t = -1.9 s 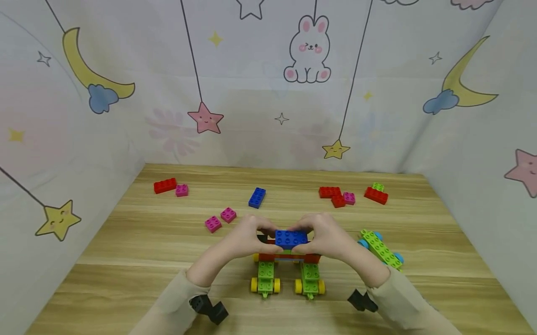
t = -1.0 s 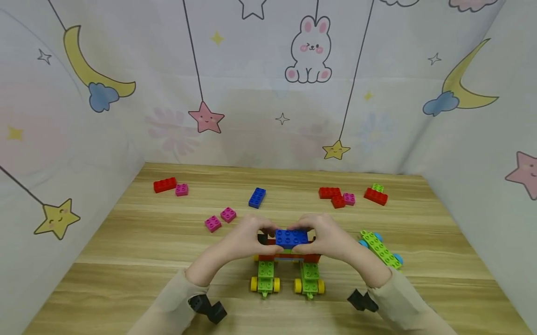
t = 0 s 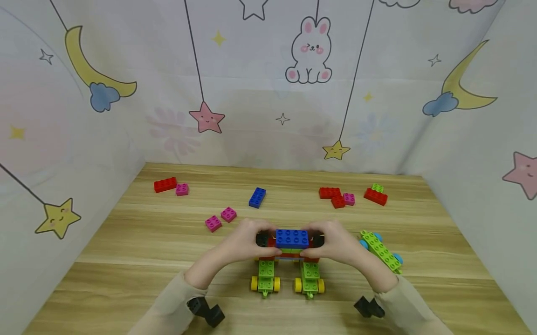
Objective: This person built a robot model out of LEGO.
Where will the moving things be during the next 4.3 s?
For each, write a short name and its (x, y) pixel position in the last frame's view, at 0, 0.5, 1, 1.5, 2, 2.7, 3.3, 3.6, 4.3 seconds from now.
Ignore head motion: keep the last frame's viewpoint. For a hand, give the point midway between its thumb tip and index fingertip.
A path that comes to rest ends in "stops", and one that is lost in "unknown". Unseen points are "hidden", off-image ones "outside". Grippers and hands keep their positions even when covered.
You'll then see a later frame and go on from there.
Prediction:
LEGO robot model with yellow wheels: (289, 260) (288, 259) (289, 253) (289, 249) stops
blue 2x4 brick: (292, 239) (292, 238) (293, 233) (293, 229) stops
left hand: (277, 242) (277, 242) (278, 237) (277, 232) (277, 231) (273, 224) (257, 194) (253, 188) (257, 191)
right hand: (294, 243) (294, 242) (295, 238) (295, 233) (295, 232) (295, 232) (295, 224) stops

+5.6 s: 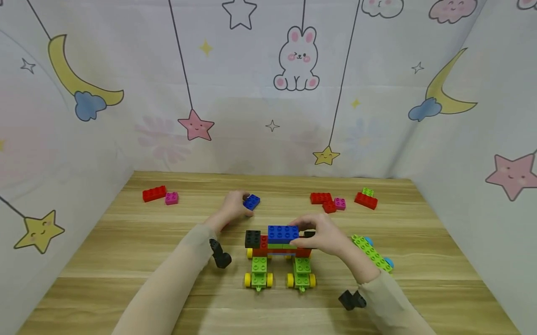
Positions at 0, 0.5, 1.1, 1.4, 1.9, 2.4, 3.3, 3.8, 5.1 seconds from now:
blue 2x4 brick: (251, 203) (251, 202) (252, 201) (253, 196) (257, 193) (266, 196) (281, 222) (282, 226) (284, 229)
left hand: (248, 203) (248, 204) (248, 202) (248, 199) (254, 194) (262, 199) (275, 219) (273, 223) (273, 227)
right hand: (284, 233) (285, 234) (284, 233) (285, 233) (284, 232) (288, 214) (285, 220) (286, 224) (286, 228)

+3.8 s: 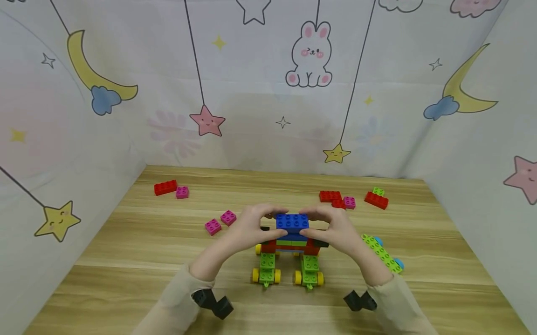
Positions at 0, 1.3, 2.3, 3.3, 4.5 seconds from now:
right hand: (295, 222) (296, 225) (296, 225) (296, 225) (332, 185)

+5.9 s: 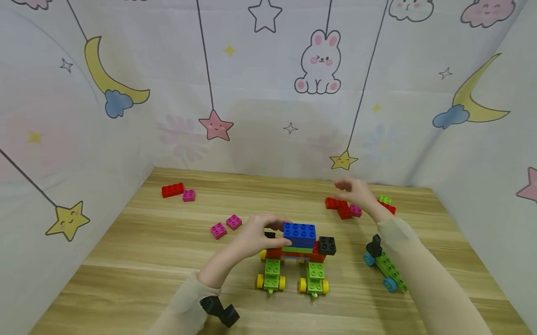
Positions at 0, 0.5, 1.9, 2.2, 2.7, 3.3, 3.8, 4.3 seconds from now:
red 2x4 brick: (336, 203) (336, 203) (338, 192) (337, 185) (333, 182) (324, 202) (318, 221) (318, 227)
right hand: (328, 189) (325, 196) (328, 191) (327, 184) (321, 181) (311, 202) (304, 220) (303, 225)

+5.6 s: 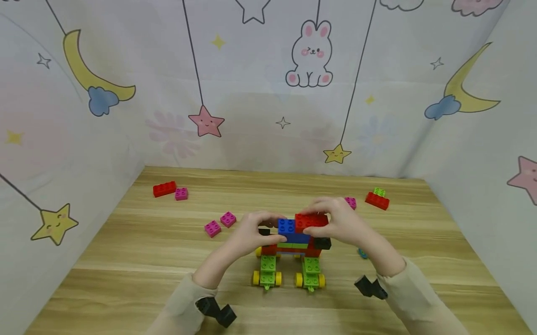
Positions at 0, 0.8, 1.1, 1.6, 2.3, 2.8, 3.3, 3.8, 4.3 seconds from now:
left hand: (282, 227) (282, 228) (282, 229) (282, 228) (266, 221) (218, 198) (179, 192) (161, 188) (159, 185)

